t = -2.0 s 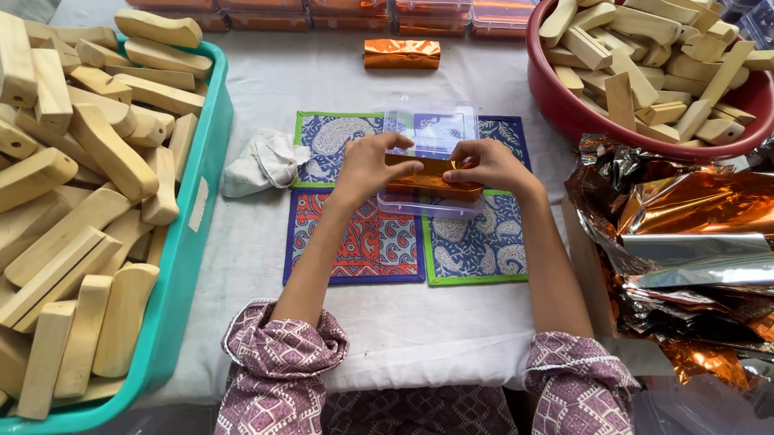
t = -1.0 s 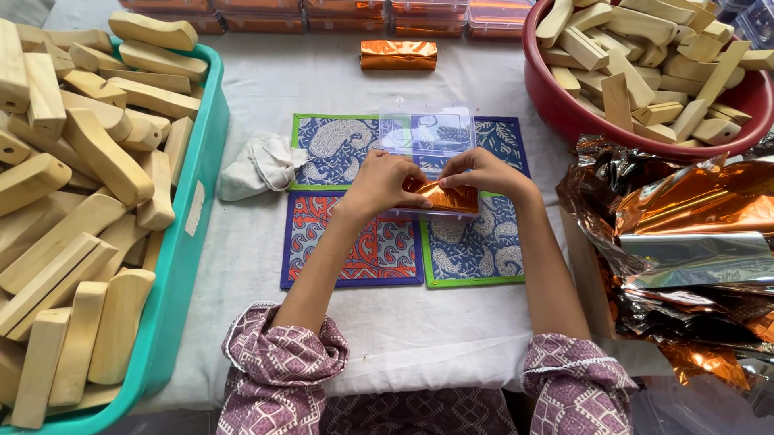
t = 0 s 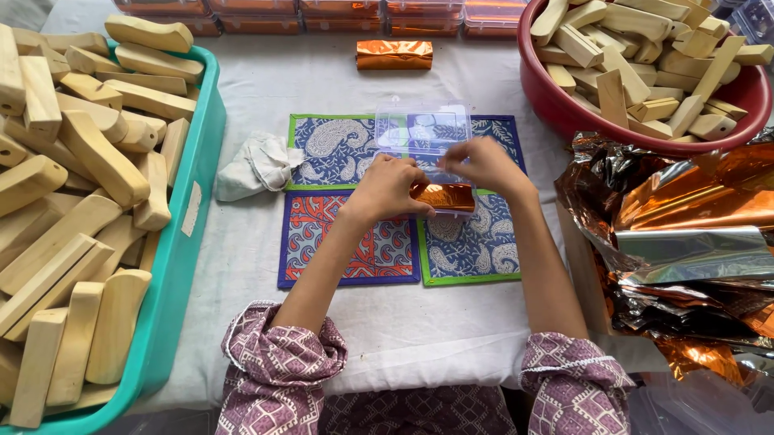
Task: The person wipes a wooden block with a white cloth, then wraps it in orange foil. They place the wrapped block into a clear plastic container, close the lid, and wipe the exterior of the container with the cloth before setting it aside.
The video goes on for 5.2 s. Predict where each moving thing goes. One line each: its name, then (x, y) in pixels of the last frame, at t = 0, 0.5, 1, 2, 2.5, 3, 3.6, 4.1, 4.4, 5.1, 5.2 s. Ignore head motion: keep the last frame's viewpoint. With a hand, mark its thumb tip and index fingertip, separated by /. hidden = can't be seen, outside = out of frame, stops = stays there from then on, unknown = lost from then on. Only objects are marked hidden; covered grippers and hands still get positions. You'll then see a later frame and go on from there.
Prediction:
orange foil-wrapped block: (435, 197) (435, 192) (440, 188) (436, 190) (434, 191) (419, 198) stops
orange foil-wrapped block: (394, 54) (394, 54) (394, 54) (403, 63) (417, 40) (447, 99) (435, 100) (424, 133) (422, 160) (422, 170) (421, 172)
clear plastic container with hinged lid: (424, 196) (423, 191) (428, 183) (401, 171) (420, 181) (418, 192) stops
left hand: (432, 218)/(417, 194) (432, 214)/(420, 188) (434, 209)/(425, 184) (429, 213)/(424, 194) (433, 215)/(421, 193) (422, 165)/(396, 148) (415, 130)/(411, 120) (406, 141)/(397, 129) (408, 162)/(402, 146) (406, 175)/(403, 157) (402, 176)/(399, 159)
right hand: (440, 174)/(437, 171) (456, 152)/(452, 129) (432, 106)/(432, 87) (397, 83)/(406, 37) (419, 48)/(428, 31) (454, 97)/(462, 78) (455, 94)/(437, 91) (453, 127)/(451, 96) (444, 146)/(442, 137) (446, 163)/(447, 155) (440, 164)/(442, 156)

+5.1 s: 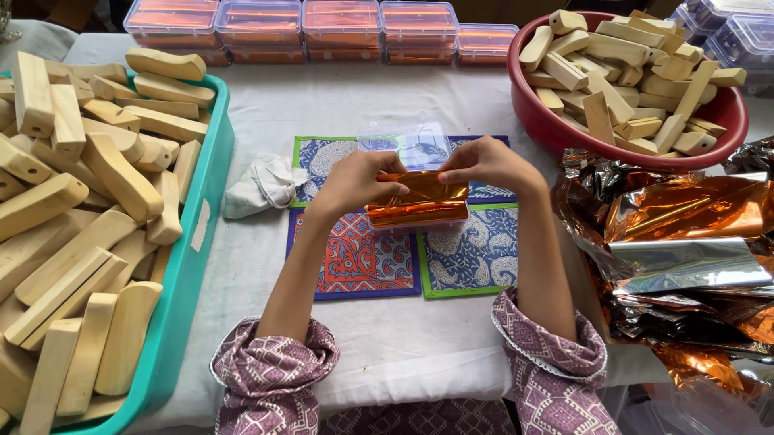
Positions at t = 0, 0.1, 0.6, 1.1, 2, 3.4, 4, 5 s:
clear plastic container with hinged lid: (417, 209) (417, 209) (417, 209) (417, 209) (417, 202) (416, 203) (417, 201) (424, 193)
left hand: (406, 192)/(403, 176) (402, 194)/(400, 178) (400, 192)/(396, 179) (389, 178)/(387, 172) (392, 186)/(390, 180) (381, 208)/(381, 178) (367, 191)/(355, 171) (384, 193)/(403, 182)
right hand: (443, 181)/(444, 174) (438, 182)/(439, 175) (434, 183)/(435, 176) (432, 175)/(434, 174) (444, 164)/(467, 130) (465, 164)/(465, 167) (450, 190)/(438, 165) (443, 181)/(431, 174)

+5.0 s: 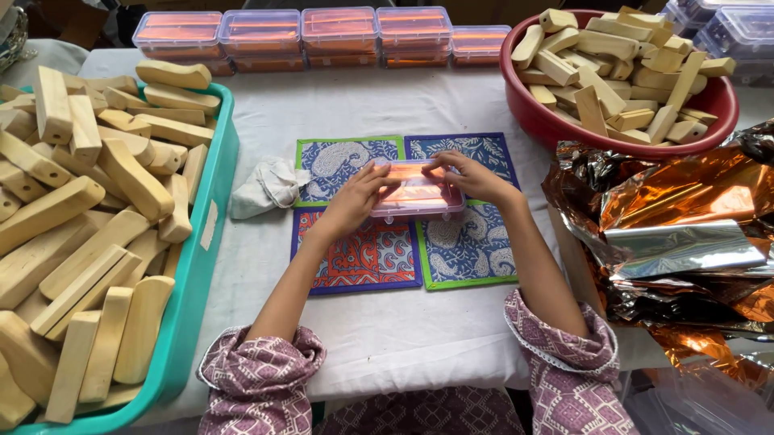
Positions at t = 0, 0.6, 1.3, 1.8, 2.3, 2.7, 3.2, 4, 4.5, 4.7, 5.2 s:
orange foil-wrapped block: (417, 199) (410, 196) (410, 192) (410, 192) (411, 197) (412, 189) (407, 191) (406, 193) (399, 194) (399, 192) hidden
orange foil-wrapped block: (412, 176) (408, 175) (406, 172) (406, 171) (406, 176) (408, 167) (404, 169) (398, 172) (398, 170) (398, 169) hidden
clear plastic container with hinged lid: (416, 190) (409, 186) (408, 183) (409, 183) (408, 188) (412, 181) (407, 183) (402, 185) (400, 185) (400, 183) (417, 190)
white cloth: (267, 188) (267, 188) (267, 188) (267, 188) (267, 188) (267, 188) (267, 188) (267, 188) (279, 176) (276, 169) (404, 170)
left hand: (379, 193)/(398, 181) (398, 225)/(395, 178) (397, 220)/(391, 175) (352, 178)/(334, 151) (410, 209)/(410, 191) (557, 359)/(568, 330) (496, 392)/(509, 373) (385, 215)/(378, 212) (285, 173)/(270, 165) (279, 189)/(268, 176) (395, 178)/(367, 143)
right hand: (437, 179)/(425, 173) (437, 230)/(419, 166) (438, 225)/(419, 166) (438, 226)/(421, 165) (422, 174)/(421, 165) (415, 146)/(432, 150) (408, 147)/(434, 154) (416, 146)/(429, 155) (417, 145)/(428, 153) (417, 145)/(428, 154) (436, 120)/(435, 119)

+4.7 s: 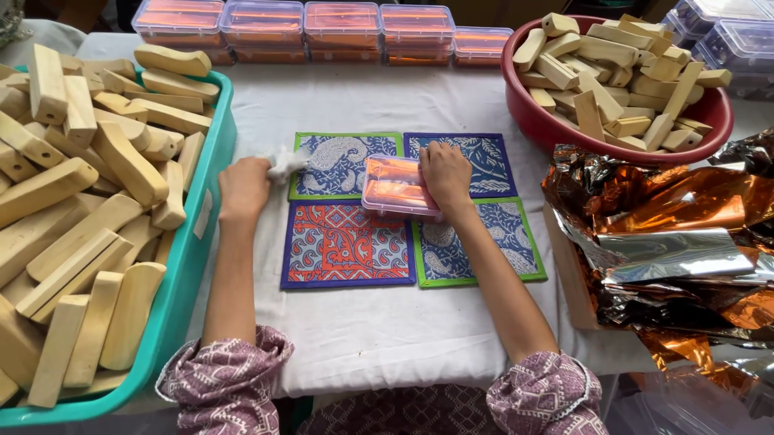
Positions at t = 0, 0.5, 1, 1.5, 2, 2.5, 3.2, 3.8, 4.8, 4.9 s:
clear plastic container with hinged lid: (403, 187) (419, 195) (416, 194) (415, 188) (405, 192) (418, 190) (419, 190) (423, 198) (374, 166) (356, 154)
white cloth: (281, 167) (411, 175) (390, 189) (399, 181) (420, 174) (406, 175) (399, 177) (418, 168) (418, 134) (408, 130)
left hand: (280, 186)/(270, 173) (398, 181)/(373, 146) (358, 170)/(363, 165) (371, 175)/(364, 153) (370, 175)/(364, 154) (369, 178)/(360, 152) (369, 169)/(357, 152) (391, 183)/(378, 149) (330, 161)/(322, 155) (313, 162)/(304, 156)
right hand: (420, 151)/(431, 160) (441, 127)/(440, 126) (374, 187)/(383, 155) (384, 178)/(408, 142) (397, 173)/(420, 141) (388, 175)/(400, 143) (385, 179)/(398, 149) (411, 160)/(437, 163) (418, 135)/(417, 127) (410, 136)/(409, 129)

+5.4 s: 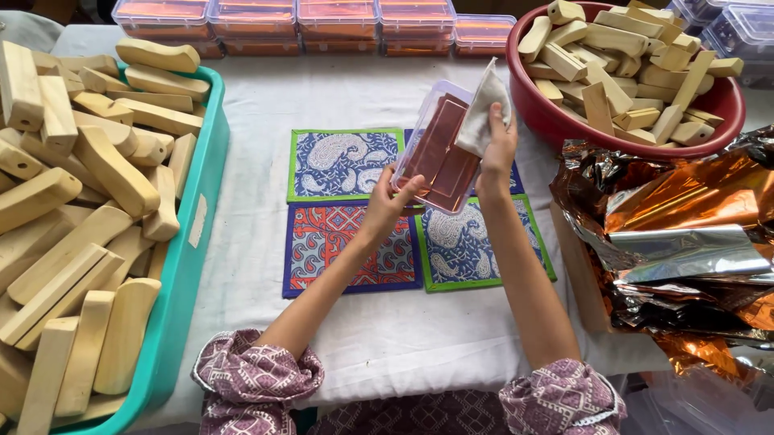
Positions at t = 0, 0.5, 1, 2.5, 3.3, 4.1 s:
clear plastic container with hinged lid: (443, 147) (375, 110) (410, 145) outside (515, 4) (502, 34)
white cloth: (485, 109) (411, 126) (535, 156) hidden hidden hidden
left hand: (414, 176)/(409, 163) (366, 152)/(353, 142) (367, 160)/(373, 159) (408, 174)/(383, 146) (405, 185)/(388, 163) (406, 187)/(388, 164)
right hand: (496, 103)/(495, 97) (429, 129)/(433, 99) (487, 156)/(528, 138) (495, 7)/(485, 16) (536, 14)/(527, 23) (519, 41)/(534, 55)

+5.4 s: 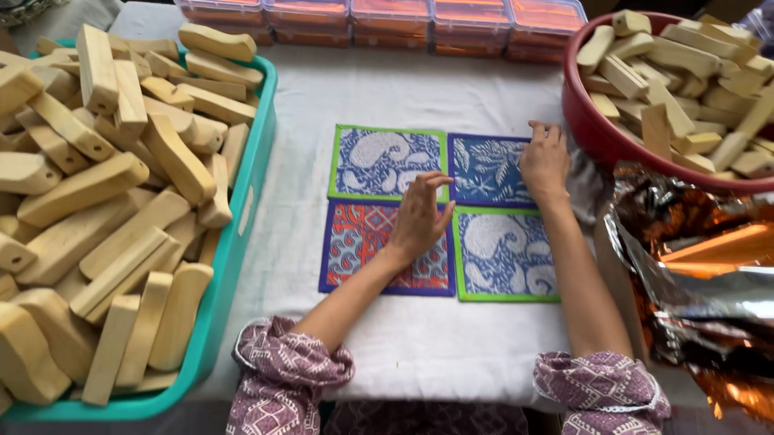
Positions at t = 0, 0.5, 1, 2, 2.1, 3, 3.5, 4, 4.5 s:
white cloth: (573, 175) (576, 177) (467, 162) (436, 196) (436, 197) (438, 196) (440, 198) (439, 198) (387, 153)
grooved wooden block: (623, 75) (623, 75) (623, 75) (623, 75) (623, 75) (623, 75) (617, 72) (631, 53) (422, 189)
left hand: (454, 204)/(446, 179) (451, 204)/(450, 183) (440, 185)/(424, 150) (420, 176)/(401, 150) (420, 176)/(401, 150) (422, 176)/(407, 153) (424, 177)/(410, 156) (423, 174)/(411, 155) (396, 166)/(385, 155)
right hand: (524, 146)/(532, 125) (528, 176)/(550, 163) (484, 151)/(484, 115) (605, 106)/(644, 89) (616, 95)/(655, 77) (639, 76)/(682, 37) (620, 95)/(621, 83) (623, 35)/(644, 25) (441, 149)/(451, 135)

